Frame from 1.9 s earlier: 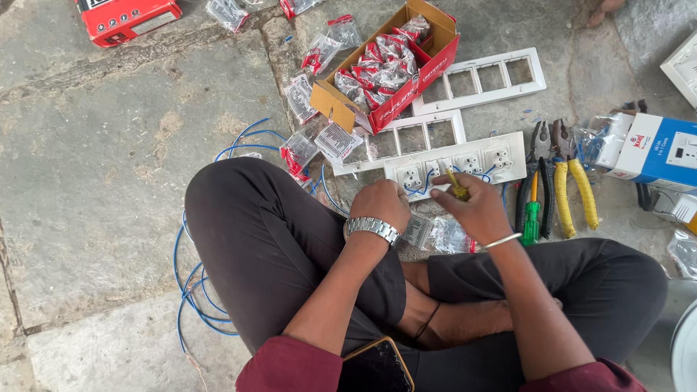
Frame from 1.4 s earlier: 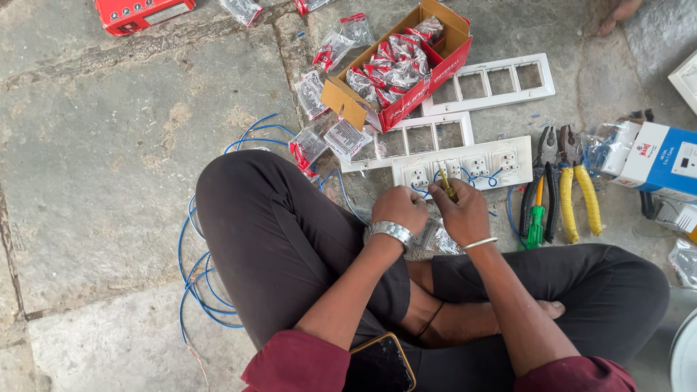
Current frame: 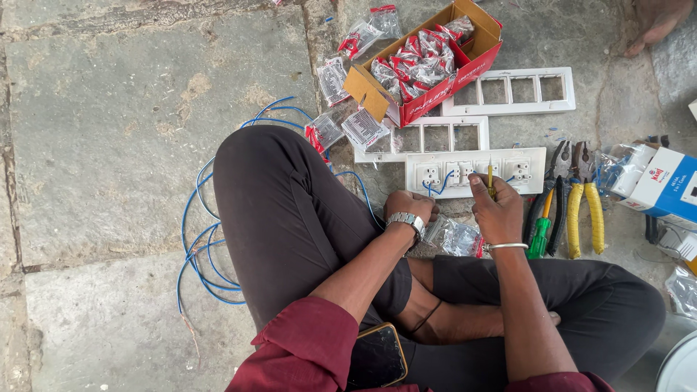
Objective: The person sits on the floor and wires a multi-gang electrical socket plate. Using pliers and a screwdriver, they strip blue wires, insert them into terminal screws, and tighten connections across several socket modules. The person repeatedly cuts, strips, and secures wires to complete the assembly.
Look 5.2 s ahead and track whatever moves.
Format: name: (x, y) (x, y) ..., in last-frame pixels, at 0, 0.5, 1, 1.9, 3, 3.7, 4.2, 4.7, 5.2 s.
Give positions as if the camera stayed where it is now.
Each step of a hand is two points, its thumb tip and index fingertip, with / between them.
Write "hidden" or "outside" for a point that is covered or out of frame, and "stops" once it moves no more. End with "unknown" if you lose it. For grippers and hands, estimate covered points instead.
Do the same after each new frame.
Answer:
yellow screwdriver: (490, 181) (481, 177) (466, 191) (478, 190) hidden hidden hidden hidden hidden
long blue wire: (360, 185) (362, 184) (359, 182) (362, 174) (369, 172) (379, 173) stops
left hand: (433, 199)/(432, 204) (432, 195)/(430, 195) (428, 188)/(427, 188) (427, 184)/(427, 180) (433, 186)/(432, 181) (438, 188)/(435, 185) (439, 185)/(438, 188) (438, 188)/(436, 186) (445, 187)/(417, 166)
right hand: (473, 177)/(469, 180) (477, 190)/(486, 179) (460, 199)/(465, 177) (477, 201)/(486, 190) (458, 189)/(453, 183) (463, 183)/(465, 173) (453, 191)/(465, 196) (462, 189)/(473, 184) (464, 194)/(468, 182)

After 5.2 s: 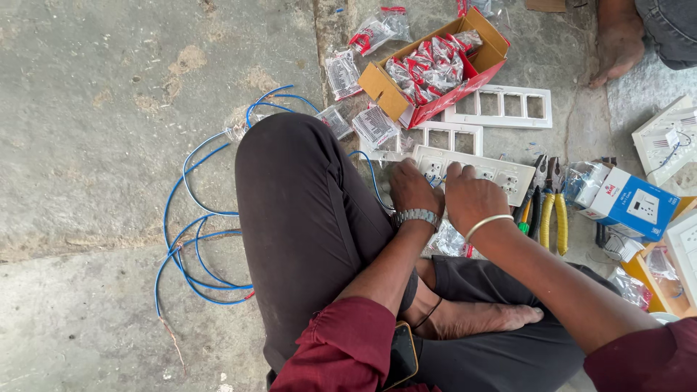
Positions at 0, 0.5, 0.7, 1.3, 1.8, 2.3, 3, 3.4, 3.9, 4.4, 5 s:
white multi-gang socket plate: (473, 172) (469, 175) (475, 175) (487, 173) (485, 170) (483, 168) (479, 168) (474, 165) (476, 181) (452, 180) (452, 180)
yellow screwdriver: hidden (459, 195) (470, 197) (492, 209) (479, 201) (483, 192) (472, 193) (478, 203) (512, 208) (509, 212) (498, 211)
left hand: (434, 184)/(410, 162) (446, 191)/(414, 161) (452, 194)/(422, 160) (461, 192)/(445, 154) (460, 191)/(447, 157) (457, 191)/(446, 159) (454, 191)/(439, 160) (446, 185)/(428, 150) (438, 216)/(421, 148) (400, 185)/(412, 144) (412, 193)/(393, 199)
right hand: (458, 192)/(462, 181) (469, 209)/(475, 197) (476, 217)/(473, 199) (485, 213)/(481, 207) (483, 211)/(480, 208) (481, 215)/(481, 199) (470, 208)/(470, 198) (470, 194)/(464, 206) (470, 204)/(482, 202) (459, 204)/(469, 202) (450, 204)/(456, 199)

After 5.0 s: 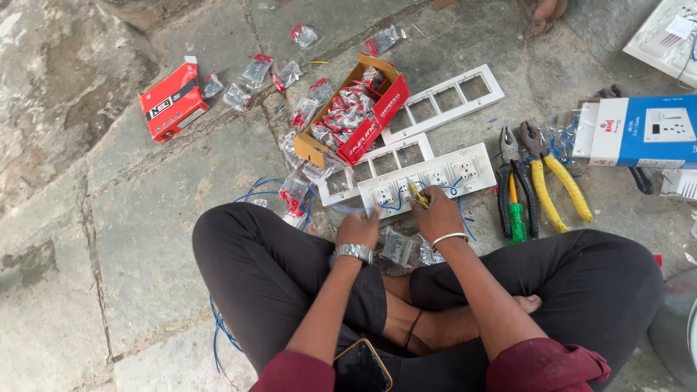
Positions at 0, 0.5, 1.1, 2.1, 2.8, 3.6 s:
yellow screwdriver: (419, 196) (420, 196) (414, 229) (408, 235) stops
black-handled pliers: (514, 177) (514, 177) (514, 177) (496, 157) (431, 190) (426, 192)
long blue wire: (332, 206) (331, 180) (370, 153) (358, 150) (347, 173) (350, 166)
left hand: (374, 211)/(367, 222) (353, 186)/(350, 183) (419, 189)/(421, 187) (405, 164)/(410, 156) (391, 154)/(395, 149) (399, 155)/(403, 156)
right hand: (413, 204)/(425, 195) (413, 202)/(424, 196) (425, 233)/(420, 223) (481, 184)/(477, 169) (433, 219)/(420, 200) (427, 224)/(415, 205)

